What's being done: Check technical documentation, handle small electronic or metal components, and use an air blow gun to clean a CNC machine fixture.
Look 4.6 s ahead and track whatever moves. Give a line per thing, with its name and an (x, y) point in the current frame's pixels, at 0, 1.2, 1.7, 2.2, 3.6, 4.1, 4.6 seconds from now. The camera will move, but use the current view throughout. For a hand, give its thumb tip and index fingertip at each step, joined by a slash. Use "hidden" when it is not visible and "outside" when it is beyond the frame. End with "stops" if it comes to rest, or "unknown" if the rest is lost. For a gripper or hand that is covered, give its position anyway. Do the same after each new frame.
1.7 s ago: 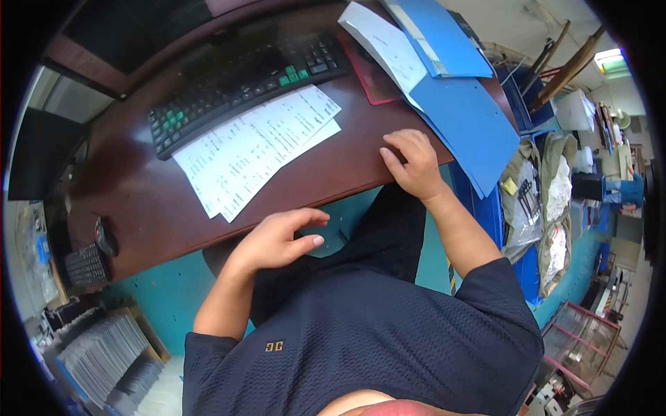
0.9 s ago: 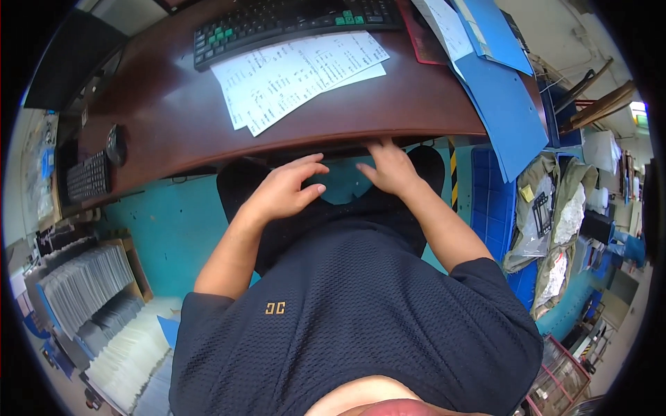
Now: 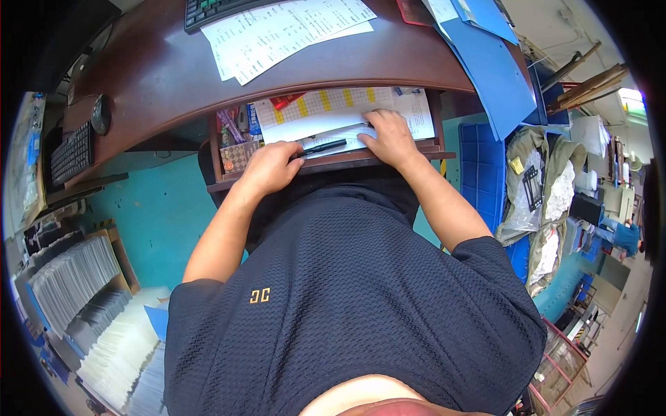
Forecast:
white sheet with yellow stripes: (325, 111) (325, 106) (302, 119) (302, 119) (302, 119) hidden hidden
yellow adhesive sheet: hidden hidden (339, 111) (351, 137) (337, 128) hidden hidden
small piece of adhesive tape: hidden hidden hidden hidden (259, 104) (274, 82) (279, 98)
left hand: (300, 161)/(299, 148) (274, 104)/(270, 105) (280, 124)/(281, 121) (317, 125)/(318, 115) (256, 102)/(260, 103) (264, 83)/(274, 83) (270, 94)/(278, 98)
right hand: (365, 135)/(368, 116) (316, 108)/(329, 91) (360, 122)/(363, 119) (362, 127)/(355, 114) (364, 130)/(371, 123) (313, 113)/(314, 101) (286, 95)/(286, 97)

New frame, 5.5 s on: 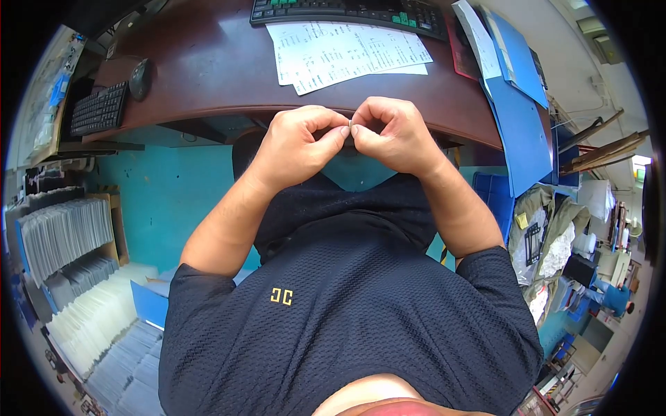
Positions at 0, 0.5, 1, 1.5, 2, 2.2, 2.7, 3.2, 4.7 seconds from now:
small piece of adhesive tape: (350, 126) (354, 128) (381, 130) (478, 185) (516, 214) (512, 171) (465, 128) (460, 135) hidden
black plate with two holes: hidden hidden hidden hidden (381, 5) (426, 50) (428, 149) (426, 160) (488, 122)
left hand: (343, 132)/(343, 125) (341, 127)/(343, 130) (357, 117)/(358, 121) (370, 4)/outside (365, 8)/outside (418, 52)/(431, 39) (412, 152)/(438, 127) (413, 169)/(439, 141) (474, 134)/(489, 104)
right hand: (356, 131)/(358, 128) (362, 129)/(360, 131) (386, 133)/(388, 130) (550, 239)/(544, 243) (515, 216)/(515, 214) (511, 173)/(512, 172) (470, 138)/(480, 145) (463, 144)/(469, 143) (506, 169)/(501, 161)

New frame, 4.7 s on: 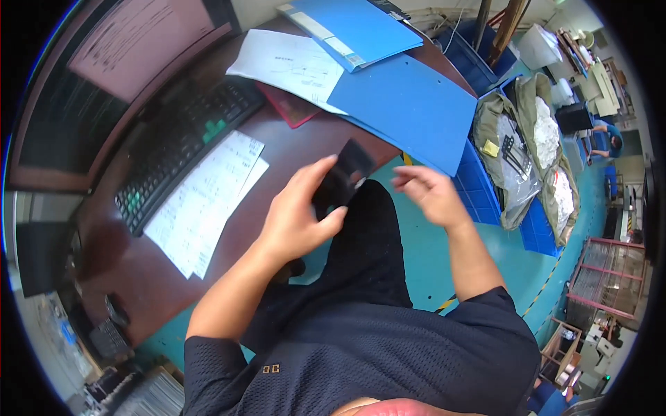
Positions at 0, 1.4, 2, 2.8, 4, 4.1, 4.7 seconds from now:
black plate with two holes: (343, 179) (399, 65) (457, 87) (414, 128) stops
light blue binder: (352, 29) (301, 36) (356, 102) (349, 112) (352, 103) (353, 104) (365, 100)
left hand: (337, 209)/(331, 157) (265, 62)/(264, 31) (343, 187)/(340, 181) (338, 193)/(337, 194) (338, 193)/(335, 193) (337, 194)/(335, 193) (358, 190)/(360, 167)
right hand: (414, 178)/(406, 167) (411, 57)/(404, 64) (462, 86)/(460, 96) (421, 123)/(416, 135) (445, 124)/(435, 102) (445, 124)/(433, 103) (455, 139)/(461, 133)

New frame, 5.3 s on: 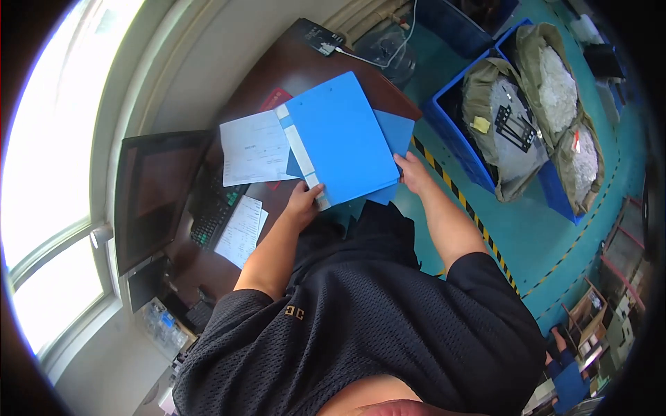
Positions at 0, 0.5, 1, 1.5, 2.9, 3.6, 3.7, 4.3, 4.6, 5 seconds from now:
light blue binder: (338, 140) (282, 100) (289, 91) hidden hidden hidden hidden hidden hidden hidden
blue sheet with attached white paper: (393, 135) (457, 206) (468, 301) (484, 363) (564, 362) (561, 355) (565, 348) (575, 330) stops
left hand: (322, 183)/(320, 179) (278, 143)/(275, 136) (337, 200)/(346, 198) (479, 256)/(476, 254) (572, 344)/(568, 341) (586, 316)/(585, 313) (583, 317)/(583, 314) (584, 338)/(583, 336) (583, 339)/(583, 336) (576, 385)/(575, 385)
right hand: (396, 154)/(392, 154) (515, 252)/(512, 243) (454, 333)/(454, 327) (473, 349)/(474, 345) (556, 361)/(556, 358) (556, 358)/(555, 358) (561, 352)/(559, 351) (571, 334)/(568, 334) (552, 341)/(549, 341) (533, 360)/(534, 359)

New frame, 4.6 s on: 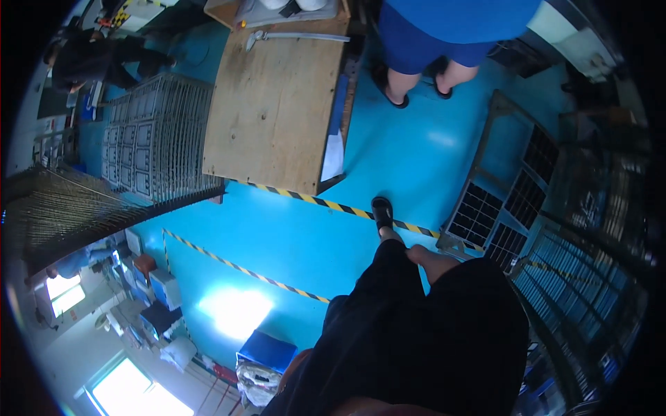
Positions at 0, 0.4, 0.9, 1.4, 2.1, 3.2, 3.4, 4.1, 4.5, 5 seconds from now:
green wire drying rack: (583, 281) (583, 281) (583, 281) (583, 281) (583, 281) (625, 279) (626, 265) (626, 266) (631, 248) (631, 248)
left hand: (309, 344)/(309, 341) outside outside outside (528, 349)/(526, 346) (545, 359)/(553, 345) (550, 353)/(557, 338) (526, 338)/(521, 334) (572, 301)/(569, 299) (605, 266)/(602, 269)
right hand: (403, 250)/(409, 250) (441, 326)/(437, 330) (445, 367)/(444, 367) (501, 415)/(505, 411) outside (586, 384)/(594, 375) (586, 382)/(596, 378) (597, 346)/(603, 333) (615, 322)/(617, 312) (621, 273)/(618, 275)

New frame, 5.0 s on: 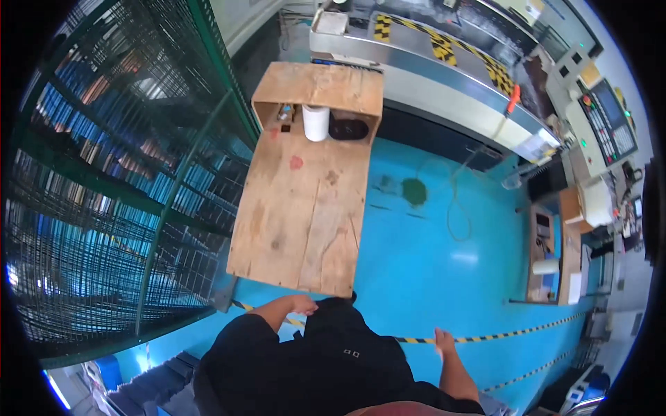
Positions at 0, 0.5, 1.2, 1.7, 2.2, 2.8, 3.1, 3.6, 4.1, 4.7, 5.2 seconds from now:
green wire drying rack: (120, 198) (120, 198) (120, 198) (120, 198) (120, 198) (105, 168) (106, 134) (130, 108) (164, 63) (239, 50) (239, 50)
left hand: (315, 310)/(312, 314) (325, 162)/(321, 159) outside outside outside (215, 32)/(191, 35) (223, 28)/(202, 27) (231, 24)/(208, 22) (253, 24)/(229, 19) (407, 128)/(404, 139) (437, 135)/(432, 139)
right hand: (436, 328)/(438, 334) (477, 188)/(479, 178) (447, 83)/(455, 77) (448, 84)/(454, 77) (447, 84)/(452, 77) (448, 84)/(453, 78) (449, 86)/(454, 80) (447, 83)/(452, 77) (449, 84)/(456, 79) (512, 114)/(525, 123) (517, 92)/(516, 92)

